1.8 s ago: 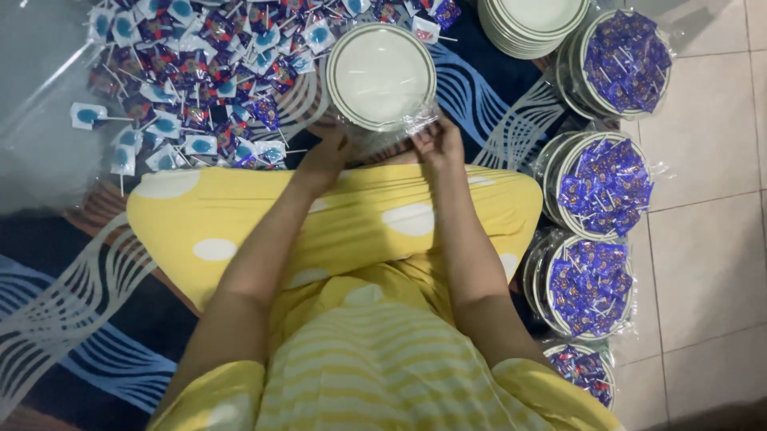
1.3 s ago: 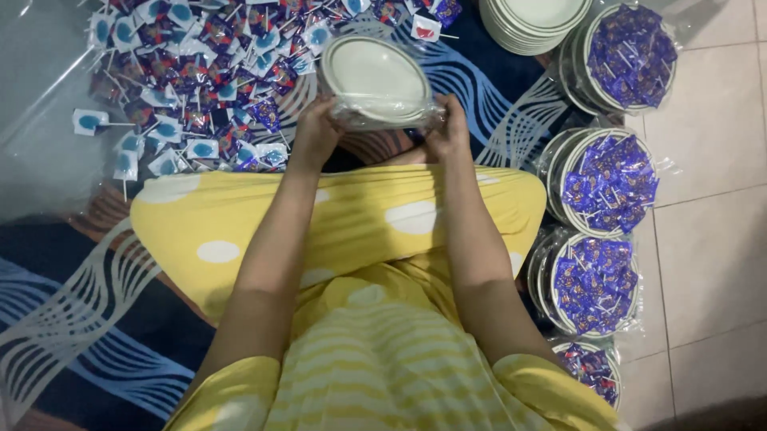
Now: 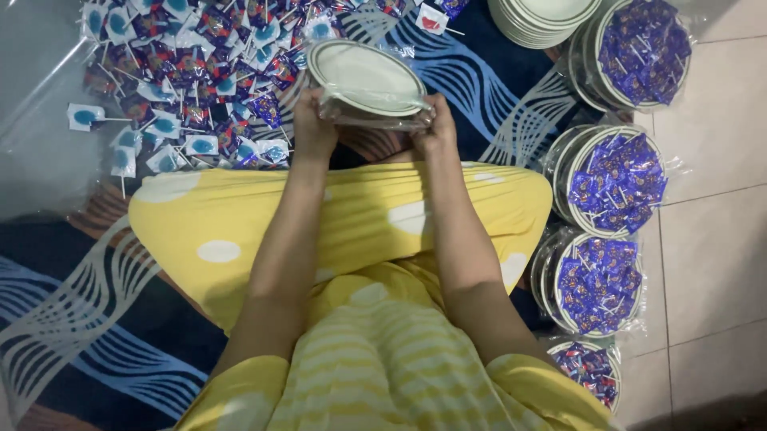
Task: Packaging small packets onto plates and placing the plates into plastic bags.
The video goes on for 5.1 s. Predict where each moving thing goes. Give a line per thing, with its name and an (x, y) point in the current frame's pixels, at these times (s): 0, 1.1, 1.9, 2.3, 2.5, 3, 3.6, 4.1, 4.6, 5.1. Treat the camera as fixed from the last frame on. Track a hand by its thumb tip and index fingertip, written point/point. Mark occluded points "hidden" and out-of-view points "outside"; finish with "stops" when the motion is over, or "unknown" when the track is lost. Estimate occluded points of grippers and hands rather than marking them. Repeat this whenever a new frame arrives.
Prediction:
cream plate with green rim lines: (367, 81) (356, 94) (352, 91) (325, 108) (315, 115) (351, 93) (366, 95) (352, 88) (356, 105) (343, 87)
clear plastic bag: (370, 93) (357, 97) (353, 94) (327, 109) (316, 117) (352, 95) (369, 100) (353, 91) (356, 103) (341, 88)
left hand: (325, 90)/(325, 95) (319, 137)/(319, 128) (318, 118)/(289, 104) (273, 113)/(275, 107) (253, 116)/(249, 115) (299, 109)/(295, 102) (316, 124)/(320, 123) (300, 105)/(295, 103) (343, 124)/(336, 121) (320, 107)/(318, 110)
right hand: (422, 93)/(437, 112) (422, 102)/(423, 100) (416, 106)/(414, 103) (442, 115)/(445, 113) (442, 112)/(440, 115) (411, 116)/(416, 114) (434, 96)/(437, 92) (401, 98)/(398, 111) (399, 95)/(398, 91) (374, 77)/(373, 75)

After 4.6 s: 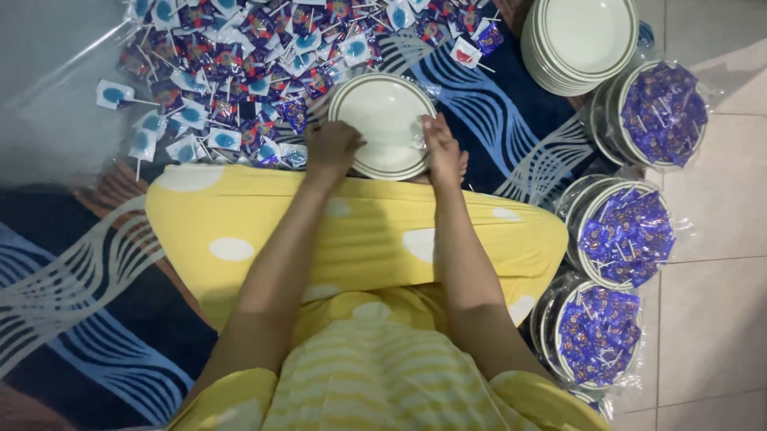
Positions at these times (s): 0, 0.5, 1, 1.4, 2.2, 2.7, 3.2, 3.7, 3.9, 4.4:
cream plate with green rim lines: (381, 126) (372, 105) stops
clear plastic bag: (381, 123) (368, 107) (366, 94) (369, 94) (372, 100) stops
purple and white lollipop packet: hidden hidden hidden (422, 33) (364, 100) stops
purple and white lollipop packet: hidden hidden hidden hidden (292, 149) (298, 157) (285, 122) (285, 116) (307, 132) (369, 142)
purple and white lollipop packet: hidden hidden hidden hidden hidden hidden hidden (248, 128) (271, 137) (271, 118)
left hand: (365, 141)/(359, 137) (345, 123)/(343, 125) (349, 121)/(346, 113) (349, 126)/(348, 119) (292, 167)/(288, 137) (291, 169)/(300, 136) (281, 132)/(278, 109) (279, 110)/(269, 106) (305, 128)/(300, 120) (286, 120)/(276, 103)
right hand: (424, 123)/(423, 118) (402, 102)/(401, 99) (409, 33)/(399, 6) (425, 33)/(428, 18) (367, 140)/(379, 125) (378, 147)/(378, 134) (380, 144)/(379, 137) (375, 137)/(370, 132) (311, 145)/(318, 123) (381, 149)/(383, 143)

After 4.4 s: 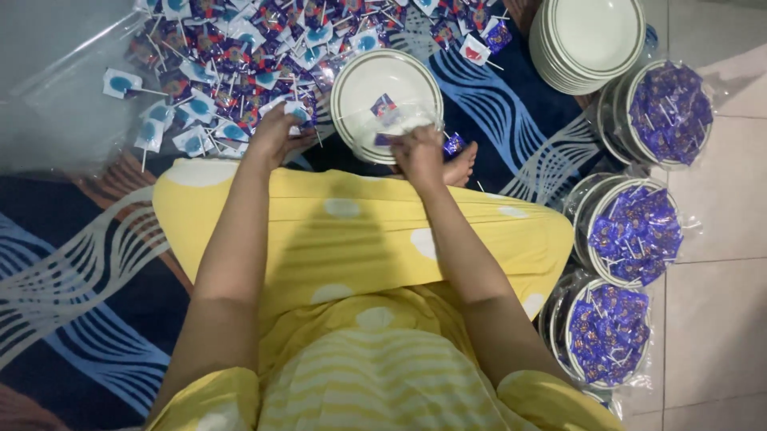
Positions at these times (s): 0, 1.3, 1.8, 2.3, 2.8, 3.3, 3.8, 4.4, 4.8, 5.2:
clear plastic bag: (387, 103) (387, 102) (390, 101) (394, 98) (392, 100) (392, 98) (388, 91) (396, 105) (404, 104) (385, 89)
purple and white lollipop packet: (387, 140) (410, 120) (410, 84) stops
purple and white lollipop packet: (295, 113) (387, 87) stops
left hand: (301, 119)/(290, 102) (341, 100)/(328, 90) (262, 72)/(265, 77) (350, 85)/(338, 86) (273, 79)/(285, 78) (330, 84)/(331, 86) (262, 91)/(266, 90) (284, 120)/(261, 94) (272, 109)/(267, 98) (304, 110)/(296, 73)
right hand: (395, 149)/(397, 143) (410, 137)/(410, 131) (410, 135)/(408, 122) (412, 134)/(409, 122) (414, 132)/(410, 121) (395, 142)/(387, 126) (362, 113)/(358, 81) (396, 156)/(408, 139) (401, 162)/(429, 113) (387, 139)/(399, 109)

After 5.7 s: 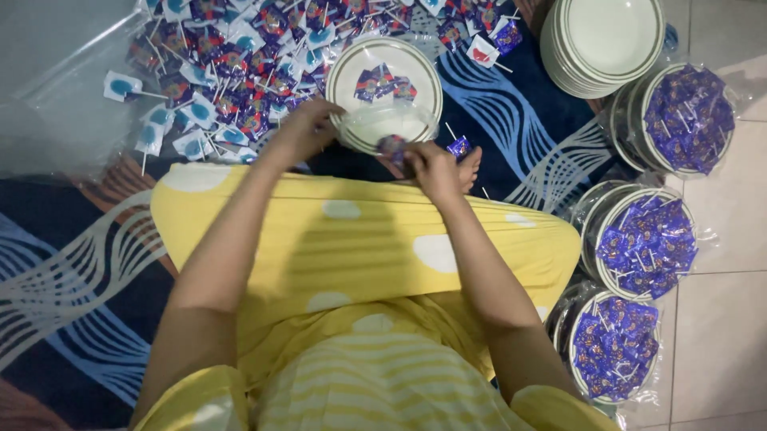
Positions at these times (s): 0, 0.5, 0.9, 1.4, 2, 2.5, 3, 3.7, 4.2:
purple and white lollipop packet: (393, 148) (388, 90) (388, 90) (388, 90) hidden hidden hidden hidden hidden
purple and white lollipop packet: hidden hidden hidden hidden (310, 128) (349, 137) (394, 118) (402, 115) (402, 115)
purple and white lollipop packet: hidden hidden hidden hidden hidden hidden hidden (318, 112) (389, 136)
left hand: (337, 134)/(347, 118) (293, 119)/(293, 95) (301, 121)/(297, 94) (268, 128)/(240, 103) (301, 127)/(304, 118) (333, 139)/(332, 133) (267, 109)/(251, 98) (292, 105)/(288, 94) (355, 159)/(356, 146)
right hand: (409, 155)/(405, 150) (375, 130)/(384, 121) (389, 152)/(387, 136) (397, 149)/(390, 142) (359, 145)/(360, 125) (342, 139)/(361, 126) (386, 131)/(400, 119) (365, 149)/(362, 134) (393, 142)/(384, 151)

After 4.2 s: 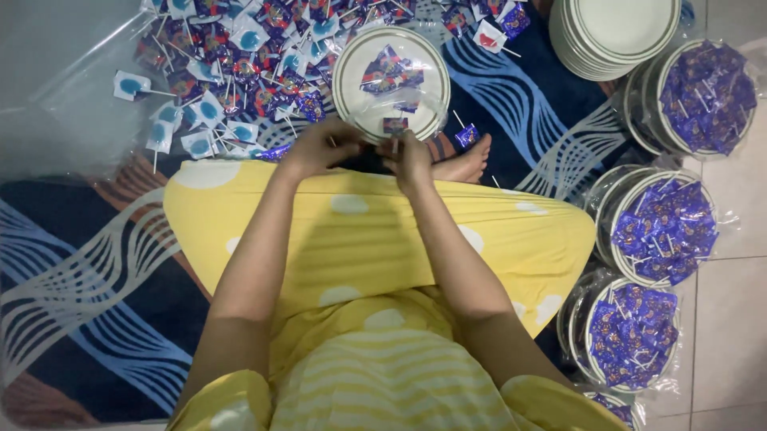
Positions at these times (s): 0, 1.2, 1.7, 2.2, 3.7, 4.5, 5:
purple and white lollipop packet: hidden hidden (358, 129) (396, 114) hidden hidden hidden
left hand: (361, 150)/(361, 136) (285, 104)/(269, 105) (310, 101)/(309, 101) (249, 132)/(247, 113) (250, 100)/(235, 92) (295, 115)/(301, 114) (259, 91)/(260, 94)
right hand: (399, 132)/(390, 141) (387, 142)/(387, 135) (374, 146)/(373, 140) (394, 126)/(393, 119) (389, 123)/(396, 107) (390, 134)/(382, 128) (408, 150)/(413, 161)

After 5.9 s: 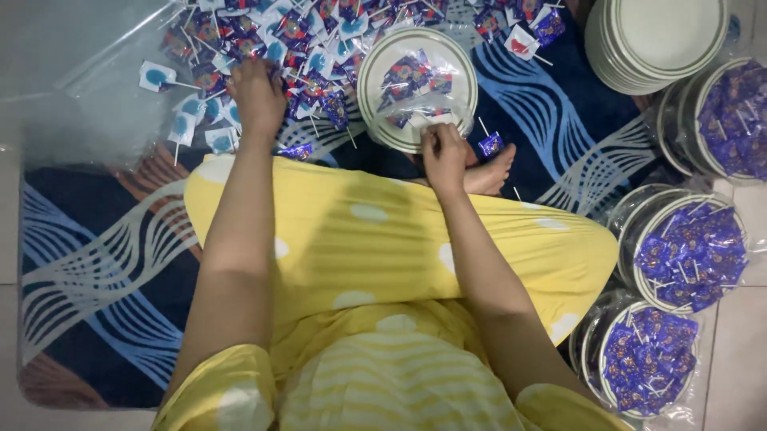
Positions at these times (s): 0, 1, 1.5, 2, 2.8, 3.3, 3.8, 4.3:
purple and white lollipop packet: hidden hidden (260, 81) (357, 152) (418, 120) hidden hidden hidden
purple and white lollipop packet: hidden hidden hidden hidden hidden (364, 136) (415, 138) (404, 124)
left hand: (270, 82)/(271, 66) (288, 94)/(291, 87) (256, 94)/(248, 72) (353, 156)/(351, 130) (308, 86)/(297, 82) (374, 152)/(372, 138) (316, 94)/(324, 76) (327, 94)/(324, 92)
right hand: (426, 130)/(429, 139) (422, 143)/(423, 141) (421, 140)/(417, 119) (382, 170)/(376, 157) (424, 131)/(432, 128) (392, 138)/(413, 103) (429, 140)/(425, 136) (422, 148)/(415, 138)

